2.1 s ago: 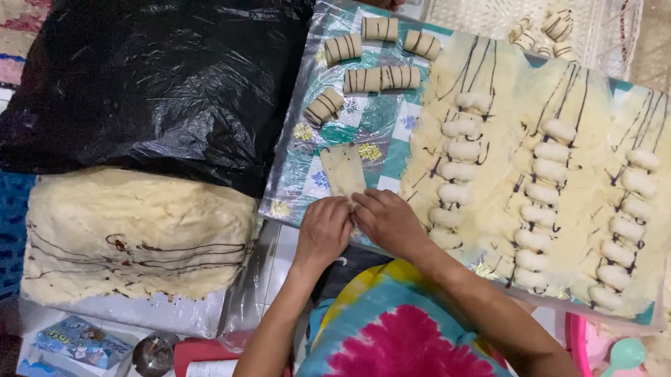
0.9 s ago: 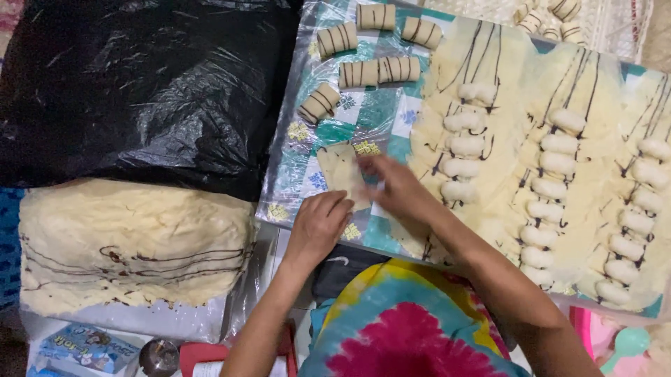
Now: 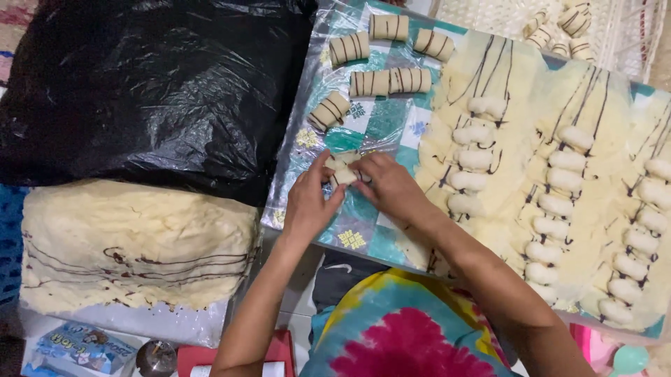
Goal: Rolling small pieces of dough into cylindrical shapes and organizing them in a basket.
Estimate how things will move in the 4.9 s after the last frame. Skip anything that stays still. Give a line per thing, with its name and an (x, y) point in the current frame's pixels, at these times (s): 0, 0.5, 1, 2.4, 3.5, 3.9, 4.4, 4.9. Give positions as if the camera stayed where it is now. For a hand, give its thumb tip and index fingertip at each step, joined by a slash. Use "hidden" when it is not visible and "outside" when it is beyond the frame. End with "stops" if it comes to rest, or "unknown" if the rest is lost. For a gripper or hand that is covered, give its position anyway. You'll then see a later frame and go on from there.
striped dough roll: (344, 171) (343, 155) hidden (358, 112) (409, 182) (399, 190) (380, 165) (351, 125)
striped dough roll: (329, 111) (329, 111) (323, 106) (363, 89) (408, 153) (407, 162) (380, 141) (354, 99)
striped dough roll: (369, 83) (369, 83) (377, 71) (520, 18) (510, 35) stops
striped dough roll: (410, 81) (410, 81) hidden (530, 6) (532, 21) stops
striped dough roll: (349, 48) (349, 48) (349, 48) (349, 48) (349, 48) (349, 48) (349, 48) (342, 63)
left hand: (343, 189)/(327, 151) (351, 160)/(354, 138) (341, 132)/(341, 96) (352, 96)/(370, 82) (402, 161)/(403, 139) (390, 159)/(401, 147) (356, 130)/(373, 118) (346, 55)/(334, 44)
right hand: (355, 184)/(354, 166) (387, 123)/(387, 109) (381, 81)/(375, 59) (523, 2)/(521, 2) (423, 170)/(426, 167) (409, 164)/(433, 135) (420, 147)/(436, 112) (414, 46)/(414, 36)

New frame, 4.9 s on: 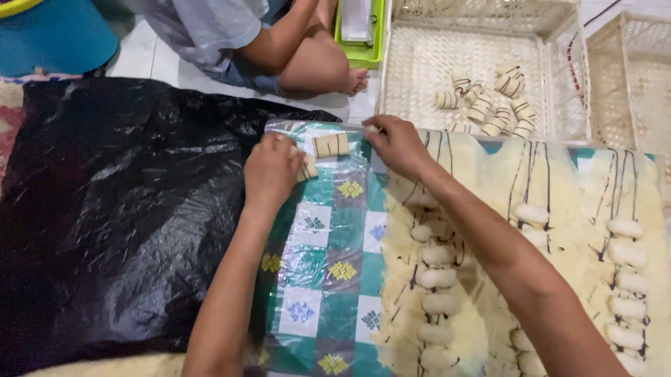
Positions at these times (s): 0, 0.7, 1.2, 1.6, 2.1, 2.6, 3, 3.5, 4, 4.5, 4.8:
board with green checked cover: (461, 262) (461, 262) (461, 262) (461, 262) (461, 262) (444, 255) stops
striped dough roll: (324, 226) (285, 182) (251, 160) (373, 104) (377, 103) stops
striped dough roll: (322, 202) (286, 154) (256, 144) (382, 87) (389, 97) (394, 104) stops
striped dough roll: (303, 168) (275, 148) (255, 134) (377, 70) (395, 91) (407, 107) stops
striped dough roll: (331, 146) (399, 87) (456, 112) (456, 112) (456, 112) hidden hidden hidden hidden hidden hidden
striped dough roll: (374, 131) (400, 72) (450, 112) stops
dough piece with striped wrapper: (441, 204) (441, 204) (441, 204) (441, 204) (441, 204) (441, 204) (441, 204) (429, 196) (433, 169) (442, 169) (434, 173)
left hand: (306, 155)/(292, 147) (301, 157)/(288, 149) (240, 126)/(255, 131) (388, 79)/(398, 70) (427, 121)/(405, 80) (354, 257)/(342, 231) (364, 243)/(367, 230) (407, 202)/(398, 206) (412, 166)/(413, 152) (424, 194)/(411, 155) (379, 158)/(364, 173)
right hand: (366, 137)/(364, 126) (413, 59)/(396, 67) (494, 75)/(488, 76) outside/(649, 192) outside/(651, 300) outside/(635, 352) outside (441, 219)/(438, 214) (444, 161)/(444, 158) (446, 187)/(454, 167) (473, 180)/(476, 178)

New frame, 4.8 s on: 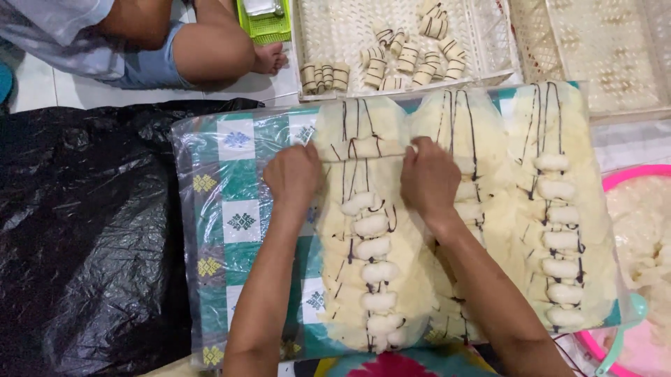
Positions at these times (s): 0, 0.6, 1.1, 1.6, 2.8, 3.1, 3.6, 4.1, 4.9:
dough piece with striped wrapper: (363, 150) (374, 152) (364, 148) (361, 145) (355, 145) (361, 146) (360, 145) (359, 147) (349, 96)
left hand: (314, 144)/(305, 162) (375, 170)/(363, 160) (370, 165)/(362, 160) (371, 166)/(365, 161) (344, 158)/(342, 125) (355, 161)/(364, 155) (364, 162)/(368, 155) (352, 162)/(355, 142) (344, 109)/(336, 88)
right hand: (407, 147)/(412, 144) (389, 150)/(395, 149) (343, 122)/(349, 117) (372, 108)/(373, 115) (360, 164)/(360, 157) (370, 143)/(369, 145) (362, 111)/(359, 103) (365, 171)/(363, 138) (354, 107)/(352, 89)

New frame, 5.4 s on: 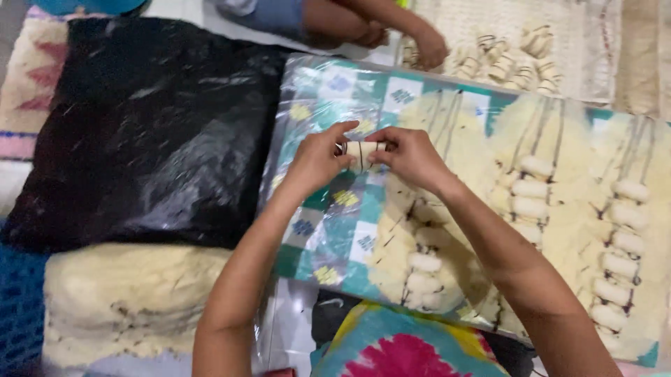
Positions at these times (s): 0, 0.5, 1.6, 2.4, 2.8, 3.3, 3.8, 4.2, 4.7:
dough piece with striped wrapper: (362, 154) (349, 205) (336, 201) stops
dough piece with striped wrapper: (432, 173) (432, 173) (440, 174) (441, 153) (439, 153) (449, 155) (443, 153) stops
left hand: (350, 166)/(355, 126) (346, 221)/(324, 177) (426, 173)/(417, 167) (429, 169)/(439, 130) (430, 158)/(420, 140) (433, 146)/(428, 143) (415, 140)/(411, 138) (407, 153)/(411, 144) (400, 143)/(389, 155)
right hand: (370, 165)/(369, 144) (359, 200)/(357, 181) (457, 190)/(464, 193) (440, 173)/(445, 155) (449, 170)/(450, 159) (469, 168)/(472, 175) stops

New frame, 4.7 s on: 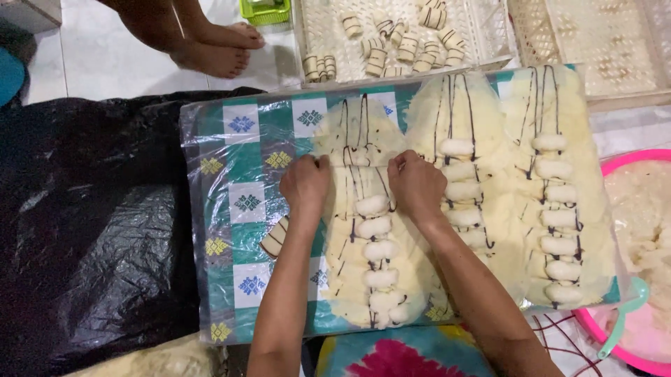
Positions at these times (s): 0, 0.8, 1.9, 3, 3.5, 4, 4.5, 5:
dough piece with striped wrapper: (362, 157) (360, 160) (362, 157) (362, 99) (282, 166) stops
dough piece with striped wrapper: (372, 205) (372, 205) (372, 205) (372, 205) (372, 205) (372, 211) (373, 192) (371, 186)
left hand: (322, 158)/(318, 170) (353, 172)/(361, 153) (355, 171)/(359, 158) (354, 103)/(365, 75) (347, 218)/(346, 215) (354, 212)/(349, 211) (371, 215)/(362, 180) (341, 194)/(333, 209)
right hand: (395, 165)/(399, 168) (358, 176)/(363, 169) (368, 146)/(362, 121) (391, 112)/(386, 105) (399, 215)/(395, 210) (387, 201)/(396, 199) (380, 211)/(376, 184) (400, 187)/(416, 198)

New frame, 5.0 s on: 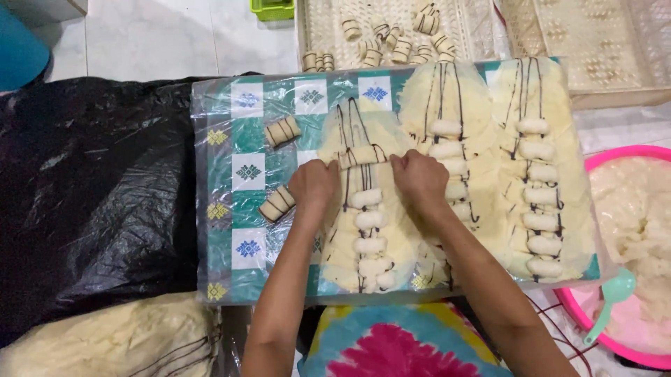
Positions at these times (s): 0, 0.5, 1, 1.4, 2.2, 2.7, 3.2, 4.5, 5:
dough piece with striped wrapper: (363, 156) (369, 156) (357, 157) (359, 148) (357, 150) (353, 148) (353, 144) (358, 150) (359, 146)
left hand: (334, 163)/(327, 180) (364, 168)/(360, 167) (364, 171)/(357, 166) (361, 173)/(354, 167) (362, 162)/(361, 158) (364, 160)/(362, 156) (367, 167)/(362, 149) (357, 161)/(361, 159) (351, 162)/(356, 156)
right hand: (390, 158)/(404, 170) (388, 156)/(395, 157) (344, 141)/(350, 135) (356, 129)/(360, 129) (367, 123)/(374, 137) (349, 122)/(352, 122) (342, 112)/(344, 111) (377, 115)/(377, 114) (362, 111)/(359, 106)

